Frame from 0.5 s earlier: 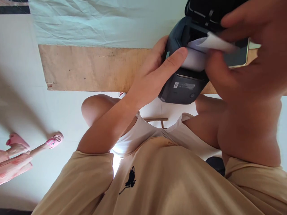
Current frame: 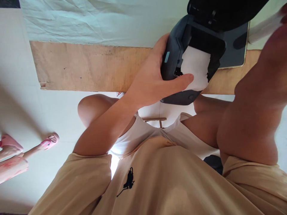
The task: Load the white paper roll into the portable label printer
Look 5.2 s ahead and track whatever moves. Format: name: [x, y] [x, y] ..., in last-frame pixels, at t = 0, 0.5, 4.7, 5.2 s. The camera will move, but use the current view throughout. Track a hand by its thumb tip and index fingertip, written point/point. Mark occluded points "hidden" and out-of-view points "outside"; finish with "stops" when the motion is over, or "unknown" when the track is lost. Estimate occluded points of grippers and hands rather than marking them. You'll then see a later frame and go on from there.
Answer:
black portable label printer: [191, 57] [193, 56] [183, 58] [184, 58]
white paper roll: [196, 64] [192, 86] [200, 45] [188, 65]
left hand: [193, 72]/[194, 46] [191, 71]/[190, 38] [192, 37]/[182, 46] [180, 70]/[171, 20]

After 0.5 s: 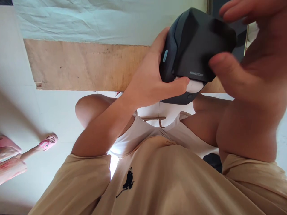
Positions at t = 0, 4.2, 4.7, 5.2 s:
black portable label printer: [193, 54] [182, 57] [184, 57] [186, 52]
white paper roll: [192, 85] [200, 42] [188, 64] [185, 78]
left hand: [191, 69]/[190, 35] [192, 34]/[182, 44] [180, 68]/[171, 16] [180, 71]/[175, 16]
right hand: [215, 63]/[211, 25] [203, 51]/[201, 41] [204, 59]/[189, 72] unknown

